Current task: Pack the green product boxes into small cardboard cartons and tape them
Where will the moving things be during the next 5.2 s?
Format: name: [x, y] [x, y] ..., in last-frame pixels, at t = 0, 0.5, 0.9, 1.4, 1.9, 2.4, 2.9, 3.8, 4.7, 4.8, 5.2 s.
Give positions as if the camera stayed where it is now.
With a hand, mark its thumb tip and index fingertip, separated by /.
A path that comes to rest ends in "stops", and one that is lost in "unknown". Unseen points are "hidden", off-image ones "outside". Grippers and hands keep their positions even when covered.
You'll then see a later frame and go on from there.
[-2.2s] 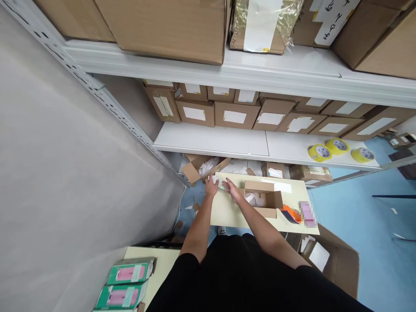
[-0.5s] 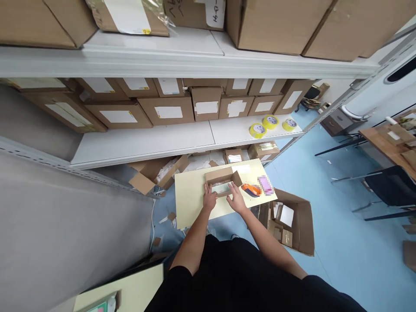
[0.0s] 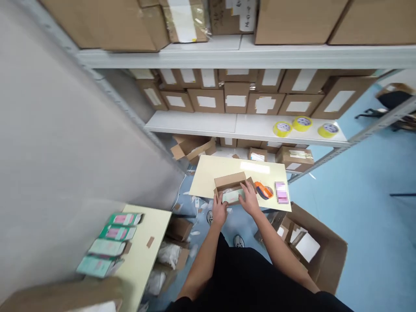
pale green product box: [232, 196] [196, 247] outside outside outside outside outside [218, 205] [229, 185] [229, 184] [234, 188]
small cardboard carton: [232, 190] [190, 242] outside outside outside outside outside [214, 198] [229, 182] [230, 181] [233, 185]
white packing paper piece: hidden hidden hidden hidden outside outside outside [210, 205] [227, 179] [227, 178] [231, 183]
left hand: [226, 206]/[229, 205] [195, 262]/[198, 258] outside outside outside outside outside [207, 219]/[210, 215] [218, 184]/[212, 179] [218, 184]/[215, 176] [219, 200]/[227, 187]
right hand: [240, 195]/[240, 183] [200, 232]/[192, 221] outside/[135, 307] outside outside outside outside [230, 201]/[226, 191] [244, 193]/[248, 183] [245, 194]/[250, 184] [248, 194]/[255, 185]

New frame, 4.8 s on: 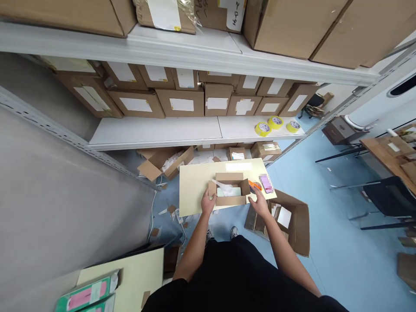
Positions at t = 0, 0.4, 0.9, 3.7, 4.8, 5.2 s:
orange and blue tape dispenser: [255, 185] [255, 185] [255, 185] [245, 186] [243, 187] [248, 188]
left hand: [215, 195]/[208, 187] [220, 210]/[223, 194] [221, 204]/[221, 192] [226, 186]/[220, 185] [237, 179]/[238, 180] [223, 178]/[224, 178]
right hand: [250, 197]/[250, 187] [247, 195]/[250, 185] [242, 205]/[240, 191] [246, 191]/[243, 189] [246, 186]/[244, 187] [248, 188]/[252, 189]

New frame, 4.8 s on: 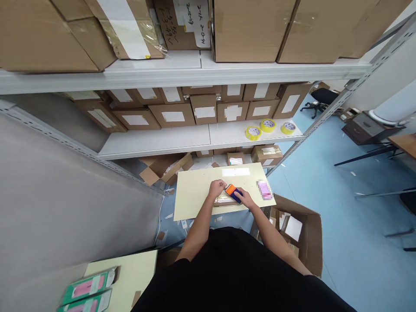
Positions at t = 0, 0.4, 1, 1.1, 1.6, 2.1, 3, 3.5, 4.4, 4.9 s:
small cardboard carton: [225, 198] [225, 198] [225, 198] [225, 198] [225, 198] [225, 198] [230, 197] [231, 195] [209, 195] [234, 196]
orange and blue tape dispenser: [233, 192] [238, 194] [234, 193] [234, 193] [234, 193] [233, 192] [243, 195] [260, 194] [214, 191] [241, 192]
left hand: [225, 185]/[226, 186] [210, 183]/[212, 184] [204, 195]/[206, 196] [205, 196]/[206, 196] [209, 197]/[211, 197] unknown
right hand: [235, 192]/[234, 193] [237, 194]/[242, 195] [233, 193]/[238, 193] [233, 193]/[238, 193] [233, 193]/[238, 193] [234, 191]/[237, 193] [245, 194]/[250, 193] [261, 194]/[266, 193] [215, 190]/[222, 191] [244, 191]/[249, 192]

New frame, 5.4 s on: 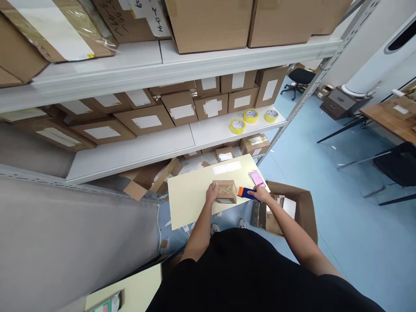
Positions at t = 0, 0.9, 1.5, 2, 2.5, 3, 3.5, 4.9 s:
small cardboard carton: [225, 192] [218, 195] [228, 191] [212, 192] [217, 191] [222, 190] [222, 190] [221, 187]
orange and blue tape dispenser: [247, 193] [219, 192] [255, 192] [220, 189] [214, 187] [235, 186] [250, 185] [245, 188]
left hand: [216, 183]/[215, 184] [207, 190]/[208, 191] [216, 189]/[215, 189] [200, 186]/[196, 185] unknown
right hand: [248, 192]/[253, 194] [217, 193]/[224, 190] [256, 190]/[260, 190] [221, 188]/[227, 187] [214, 187]/[220, 184] [233, 185]/[240, 183] [250, 184]/[255, 182] [230, 189]/[230, 184]

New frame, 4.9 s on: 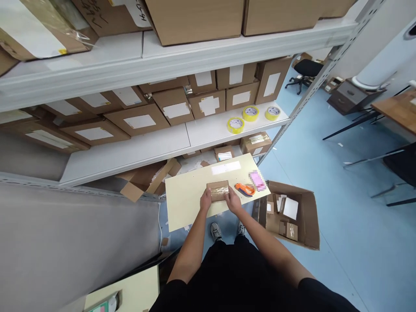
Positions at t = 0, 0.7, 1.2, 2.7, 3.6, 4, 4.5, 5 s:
small cardboard carton: [218, 191] [209, 192] [197, 190] [205, 186] stops
white shipping label sheet: [226, 167] [226, 167] [226, 167] [229, 168] [238, 168] [231, 166] [238, 166] [243, 168]
left hand: [209, 188]/[211, 189] [203, 195]/[201, 188] unknown
right hand: [228, 192]/[229, 186] [221, 186]/[221, 188] [211, 194]/[213, 184] [240, 164]/[240, 163] [246, 162]/[248, 162] [243, 162]/[244, 159] [244, 166]/[245, 170] [251, 164]/[253, 168]

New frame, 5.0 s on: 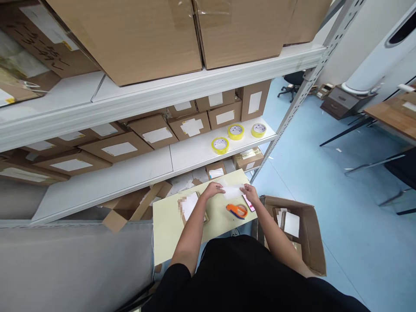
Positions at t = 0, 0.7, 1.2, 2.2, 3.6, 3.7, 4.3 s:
white shipping label sheet: [232, 191] [234, 184] [222, 195] [198, 195] [195, 210] [196, 208] [186, 212]
left hand: [226, 192]/[223, 191] [222, 184]/[220, 183] [216, 196]/[216, 198] [200, 203]/[201, 200] [191, 209]/[197, 208] [187, 210]/[197, 207] [186, 212]/[188, 216]
right hand: [239, 187]/[242, 191] [242, 182]/[242, 182] [228, 193]/[227, 188] [212, 207]/[213, 207] [202, 213]/[205, 212] [203, 213]/[205, 211] [192, 211]/[196, 211]

